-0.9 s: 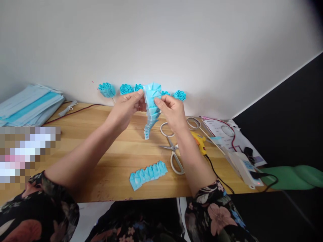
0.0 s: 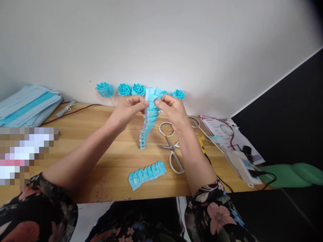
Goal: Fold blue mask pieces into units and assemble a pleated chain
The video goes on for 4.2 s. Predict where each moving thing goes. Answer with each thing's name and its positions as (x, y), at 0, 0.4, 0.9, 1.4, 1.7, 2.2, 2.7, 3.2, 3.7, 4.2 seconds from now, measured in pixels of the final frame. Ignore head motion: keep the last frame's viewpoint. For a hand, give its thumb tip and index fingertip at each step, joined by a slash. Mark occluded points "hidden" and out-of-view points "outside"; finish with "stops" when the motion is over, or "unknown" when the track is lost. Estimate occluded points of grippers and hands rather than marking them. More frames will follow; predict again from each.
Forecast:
long blue pleated strip: (151, 111) (152, 112) (152, 111) (148, 105) (152, 109) (152, 110) (150, 107) (152, 106) (149, 104) (152, 110)
left hand: (151, 103)/(146, 111) (152, 104)/(145, 111) (152, 103)/(146, 110) (145, 93)/(140, 103) (151, 102)/(146, 110) (151, 100)/(145, 108) (149, 95)/(144, 105) (150, 102)/(145, 108) (146, 92)/(141, 100) (151, 99)/(143, 109)
right hand: (154, 100)/(158, 107) (151, 100)/(159, 107) (153, 97)/(157, 104) (160, 90)/(150, 102) (166, 84)/(159, 100) (157, 92)/(158, 106) (154, 94)/(157, 107) (160, 91)/(160, 108) (157, 93)/(155, 107) (152, 96)/(160, 109)

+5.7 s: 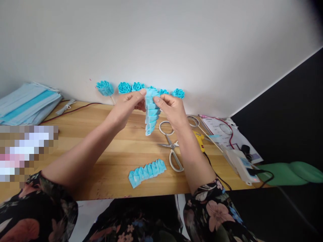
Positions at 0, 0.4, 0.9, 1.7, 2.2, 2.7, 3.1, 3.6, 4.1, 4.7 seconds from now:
long blue pleated strip: (152, 107) (151, 108) (153, 106) (154, 105) (153, 105) (153, 103) (153, 103) (152, 102) (154, 103) (150, 120)
left hand: (149, 89)/(145, 105) (151, 95)/(145, 104) (153, 99)/(143, 108) (150, 91)/(145, 106) (152, 97)/(144, 105) (153, 99)/(143, 107) (153, 97)/(147, 107) (154, 100)/(145, 108) (153, 98)/(149, 109) (152, 122)/(142, 127)
right hand: (152, 95)/(160, 108) (157, 91)/(162, 108) (154, 92)/(161, 107) (154, 93)/(162, 107) (159, 90)/(162, 107) (154, 93)/(163, 108) (156, 93)/(162, 108) (161, 88)/(161, 107) (157, 93)/(163, 108) (166, 104)/(157, 123)

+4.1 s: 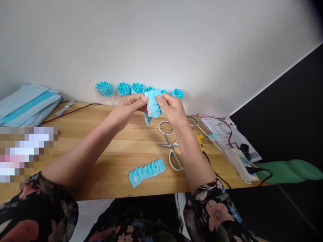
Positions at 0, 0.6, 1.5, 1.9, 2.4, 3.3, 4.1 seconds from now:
long blue pleated strip: (153, 103) (147, 134) (122, 184) (126, 159) (130, 150) (131, 123) (141, 124)
left hand: (153, 98)/(148, 109) (151, 122)/(142, 127) (143, 145)/(133, 144) (144, 131)/(137, 139) (143, 132)/(136, 138) (119, 126)/(119, 126) (136, 113)/(140, 111)
right hand: (156, 93)/(163, 108) (165, 104)/(157, 123) (147, 143)/(147, 147) (183, 136)/(146, 139) (159, 128)/(156, 127) (151, 129)/(152, 137) (155, 135)/(153, 126)

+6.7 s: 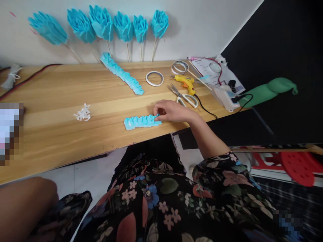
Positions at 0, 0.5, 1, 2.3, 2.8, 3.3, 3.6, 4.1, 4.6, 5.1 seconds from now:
short blue pleated strip: (143, 122) (142, 105) (143, 88) (132, 96) (130, 92) (134, 94) (131, 89) (131, 89) (129, 86) (116, 75)
right hand: (155, 119)/(156, 117) (151, 107)/(145, 94) (147, 92)/(146, 72) (131, 78)/(136, 89) (135, 76)/(137, 91) (134, 77)/(141, 92) (132, 80)/(138, 92) (134, 77)/(137, 91) (131, 84)/(139, 94) (131, 82)/(136, 92)

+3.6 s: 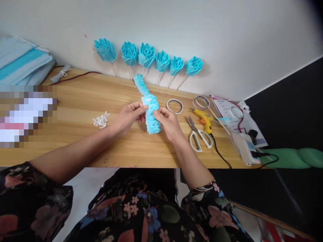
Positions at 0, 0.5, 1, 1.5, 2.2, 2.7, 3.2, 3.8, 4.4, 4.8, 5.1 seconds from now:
short blue pleated strip: (152, 114) (152, 114) (151, 111) (144, 98) (154, 112) (161, 142) (159, 142) (159, 142) (157, 138) stops
left hand: (151, 105)/(145, 114) (153, 110)/(148, 113) (154, 112)/(148, 116) (149, 103)/(142, 108) (157, 116)/(150, 120) (160, 147)/(156, 146) (159, 146)/(154, 148) (158, 145)/(155, 147) (158, 141)/(152, 144) (158, 140)/(149, 143) (158, 140)/(149, 145)
right hand: (156, 108)/(157, 118) (159, 106)/(157, 116) (154, 110)/(157, 120) (154, 108)/(155, 116) (181, 97)/(173, 100) (206, 128)/(200, 125) (215, 129)/(211, 128) (205, 126)/(203, 126) (177, 116)/(175, 111) (175, 113)/(174, 116) (175, 106)/(174, 108)

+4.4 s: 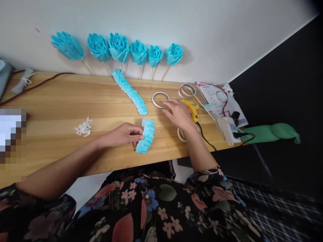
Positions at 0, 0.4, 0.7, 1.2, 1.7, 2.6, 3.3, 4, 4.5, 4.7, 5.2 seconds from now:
thin white tape roll: (160, 100) (161, 100) (156, 96) (157, 103) (154, 126) (166, 127) (170, 122) (157, 108) (154, 109) (154, 109) (147, 105)
white-handled scissors: (183, 126) (183, 126) (183, 126) (183, 126) (183, 126) (183, 126) (183, 126) (183, 122) (179, 121) (180, 122) (189, 122)
left hand: (146, 140)/(141, 143) (145, 139)/(138, 143) (145, 140)/(138, 144) (135, 110)/(136, 107) (147, 122)/(150, 128) (158, 132)/(163, 134) (159, 124)/(163, 125) (152, 114)/(145, 122) (150, 117)/(146, 121) (151, 117)/(148, 119) (144, 112)/(145, 116)
right hand: (164, 110)/(162, 104) (162, 107)/(161, 110) (160, 101)/(159, 103) (169, 100)/(162, 99) (164, 115)/(156, 115) (185, 114)/(175, 121) (186, 108)/(176, 117) (180, 132)/(183, 124) (180, 131)/(179, 123) (182, 130)/(182, 121) (187, 130)/(183, 119)

